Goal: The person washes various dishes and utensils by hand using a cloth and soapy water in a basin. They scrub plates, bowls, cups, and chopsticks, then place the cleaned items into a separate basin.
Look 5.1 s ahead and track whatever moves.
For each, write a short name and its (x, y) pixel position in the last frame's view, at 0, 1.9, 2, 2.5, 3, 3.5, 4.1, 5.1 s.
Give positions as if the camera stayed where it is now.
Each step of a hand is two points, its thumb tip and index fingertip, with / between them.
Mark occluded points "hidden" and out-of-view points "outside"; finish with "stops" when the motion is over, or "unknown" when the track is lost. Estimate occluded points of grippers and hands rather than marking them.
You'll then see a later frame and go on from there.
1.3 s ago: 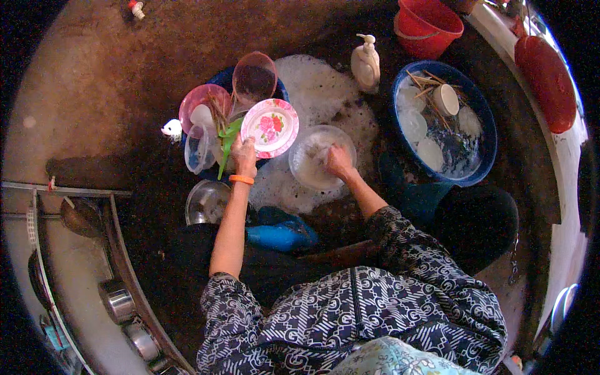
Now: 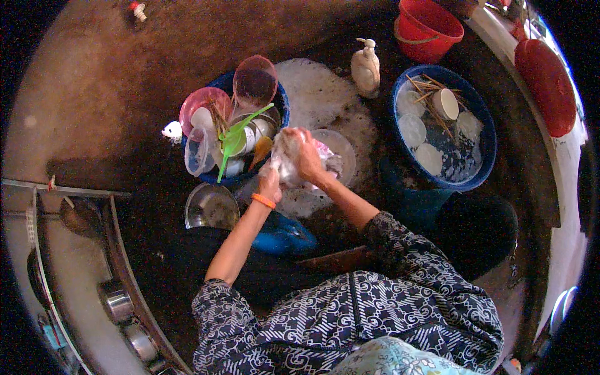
pink floral oval plate: (309, 156) (298, 154) (298, 152) (285, 138) (263, 112) (269, 125) (292, 170) (282, 133)
white soapy dishcloth: (286, 157) (306, 142) (313, 137) (345, 133) (325, 141) (315, 171) (316, 161) (279, 161)
left hand: (274, 150)/(282, 147) (273, 159)/(278, 151) (272, 158)/(277, 150) (243, 143)/(260, 146) (244, 141)/(247, 130) (244, 141)/(245, 132) (278, 163)/(280, 143) (251, 133)/(269, 128)
right hand: (289, 151)/(292, 130) (310, 146)/(313, 122) (317, 138)/(324, 116) (330, 125)/(324, 124) (317, 140)/(321, 124) (322, 181)/(324, 173) (313, 170)/(315, 158) (277, 171)/(276, 152)

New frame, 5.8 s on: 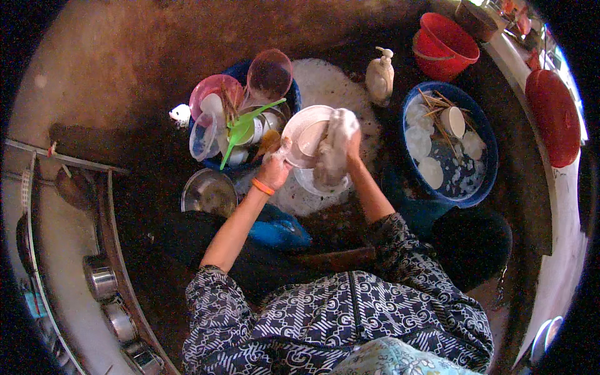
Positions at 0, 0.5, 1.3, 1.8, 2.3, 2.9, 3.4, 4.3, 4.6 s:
pink floral oval plate: (310, 137) (301, 135) (306, 122) (307, 127) (310, 130) (276, 148) (277, 144) (298, 138) (285, 136)
white soapy dishcloth: (336, 145) (319, 130) (309, 131) (354, 130) (349, 149) (328, 162) (334, 158) (291, 140) (319, 151)
left hand: (285, 138)/(294, 131) (276, 137)/(284, 130) (279, 133)/(288, 127) (258, 127)/(283, 128) (264, 139)/(280, 138) (284, 164)/(277, 139) (288, 165)/(303, 154) (278, 141)/(278, 133) (263, 137)/(266, 128)
right hand: (339, 115)/(338, 113) (309, 121)/(313, 113) (308, 124)/(317, 106) (357, 108)/(351, 112) (342, 136)/(345, 136) (323, 172)/(328, 164) (330, 151)/(335, 146) (278, 141)/(280, 124) (302, 147)/(306, 135)

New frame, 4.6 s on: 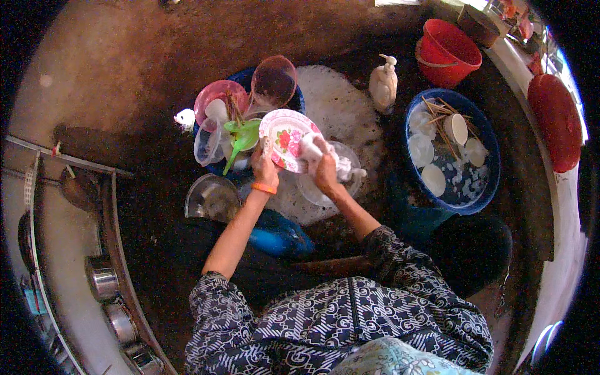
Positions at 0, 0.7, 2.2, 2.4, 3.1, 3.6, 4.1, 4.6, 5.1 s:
pink floral oval plate: (290, 140) (287, 127) (258, 85) stops
white soapy dishcloth: (323, 155) (321, 155) (333, 169) (333, 169) (333, 169) (333, 169) (329, 180) (327, 181) (301, 153)
small white bowl: (457, 128) (457, 128) (463, 129) (453, 140) (458, 145) (318, 140) (305, 147) (304, 149) (290, 141)
small white bowl: hidden hidden (455, 127) (453, 129) (427, 117) stops
left hand: (267, 140)/(271, 132) (260, 130)/(261, 124) (263, 132)/(278, 132) (264, 131)/(281, 132) (277, 127)/(294, 131) (296, 141)/(304, 134) (294, 152)/(292, 144) (294, 148)/(292, 139) (305, 147)/(308, 145)
right hand: (306, 151)/(310, 139) (319, 151)/(319, 144) (454, 133)/(455, 135) (448, 147)/(449, 143) (447, 133)/(443, 125) (315, 137)/(312, 143) (325, 180)/(324, 177) (318, 168)/(316, 159) (306, 161)/(294, 131)

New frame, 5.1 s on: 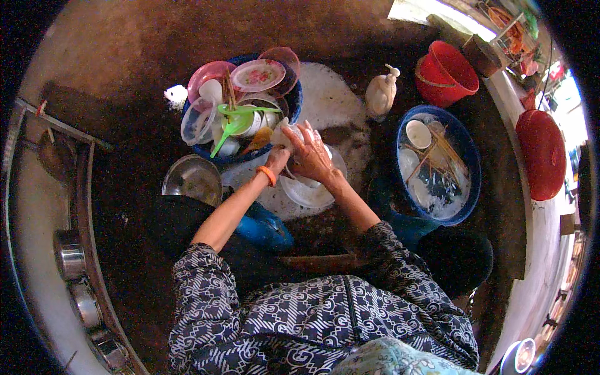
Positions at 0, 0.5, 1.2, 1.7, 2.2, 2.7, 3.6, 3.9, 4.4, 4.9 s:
white soapy dishcloth: (294, 150) (313, 166) (310, 128) (319, 135) (312, 137) (311, 144) (298, 159) (311, 148) (312, 144) (309, 150)
small white bowl: (282, 136) (307, 147) (305, 156) (299, 131) (281, 118) (274, 115) (281, 123) (281, 123) (271, 110) (267, 108)
left hand: (293, 145)/(296, 143) (303, 144)/(304, 129) (295, 139)/(303, 138) (294, 129)/(298, 120) (269, 114)/(276, 109) (260, 115)/(272, 109) (269, 119)/(278, 112) (268, 124)/(278, 119) (263, 120)/(269, 113) (251, 112)/(259, 107)
right hand: (295, 158)/(288, 127) (308, 149)/(313, 148) (325, 119)/(313, 122) (309, 163)/(306, 146) (327, 154)/(323, 151) (334, 132)/(325, 128) (303, 161)/(297, 151) (326, 149)/(325, 141) (363, 155)/(362, 152) (378, 166)/(379, 164)

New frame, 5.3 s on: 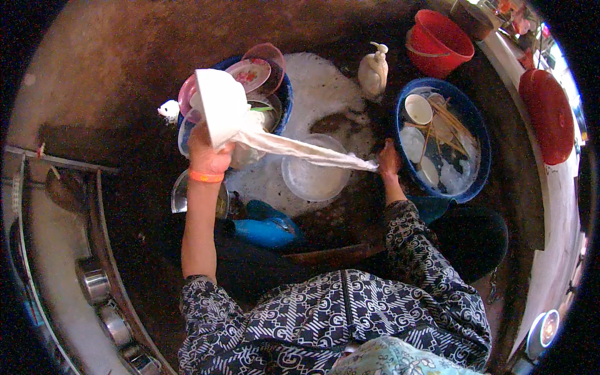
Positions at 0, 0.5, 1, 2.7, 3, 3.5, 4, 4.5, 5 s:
white soapy dishcloth: (286, 145) (227, 138) (298, 146) (312, 152) (311, 128) (308, 148) (310, 130) (299, 120) (300, 122)
small white bowl: (221, 107) (161, 110) (271, 120) (304, 127) (290, 134) (300, 123) (293, 133) (281, 130) (291, 133)
left hand: (205, 117)/(216, 103) (157, 121)/(181, 98) (257, 123)/(267, 114) (306, 131)/(294, 113) (297, 138)/(291, 128) (295, 129)/(287, 112) (296, 135)/(288, 129) (288, 123)/(290, 122) (289, 123)/(292, 125)
right hand: (385, 145)/(386, 140) (368, 139)/(378, 133) (298, 155)/(295, 149) (301, 147)/(302, 137) (307, 134)/(311, 120) (296, 151)/(295, 131) (307, 136)/(308, 120) (287, 134)/(296, 116) (294, 140)/(293, 127)

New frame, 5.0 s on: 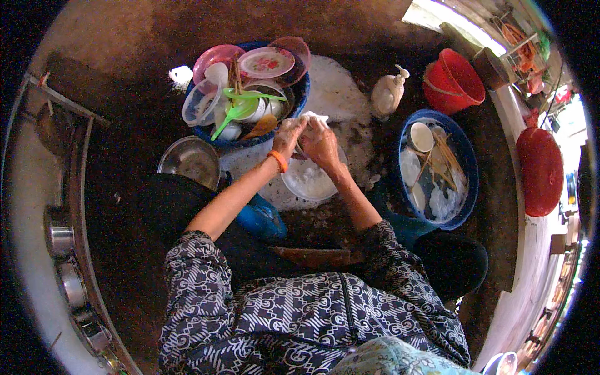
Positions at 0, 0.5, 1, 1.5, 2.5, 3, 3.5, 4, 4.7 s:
white soapy dishcloth: (313, 122) (300, 145) (325, 128) (288, 130) (302, 125) (302, 115) (320, 129) (314, 130) (320, 166)
small white bowl: (300, 129) (302, 135) (313, 143) (283, 136) (270, 116) (291, 123) (318, 123) (295, 132) (235, 121)
left hand: (302, 119)/(302, 122) (299, 120)/(294, 123) (309, 140)/(315, 129) (296, 139)/(305, 130) (270, 109)/(278, 104) (292, 119)/(291, 113) (311, 135)/(310, 110) (299, 135)/(297, 128) (233, 122)/(225, 121)
right hand: (302, 137)/(305, 124) (293, 152)/(291, 143) (328, 118)/(313, 117) (278, 143)/(285, 116) (307, 118)/(304, 109) (302, 129)/(298, 104) (318, 126)/(310, 126) (312, 135)/(323, 123) (411, 135)/(420, 136)

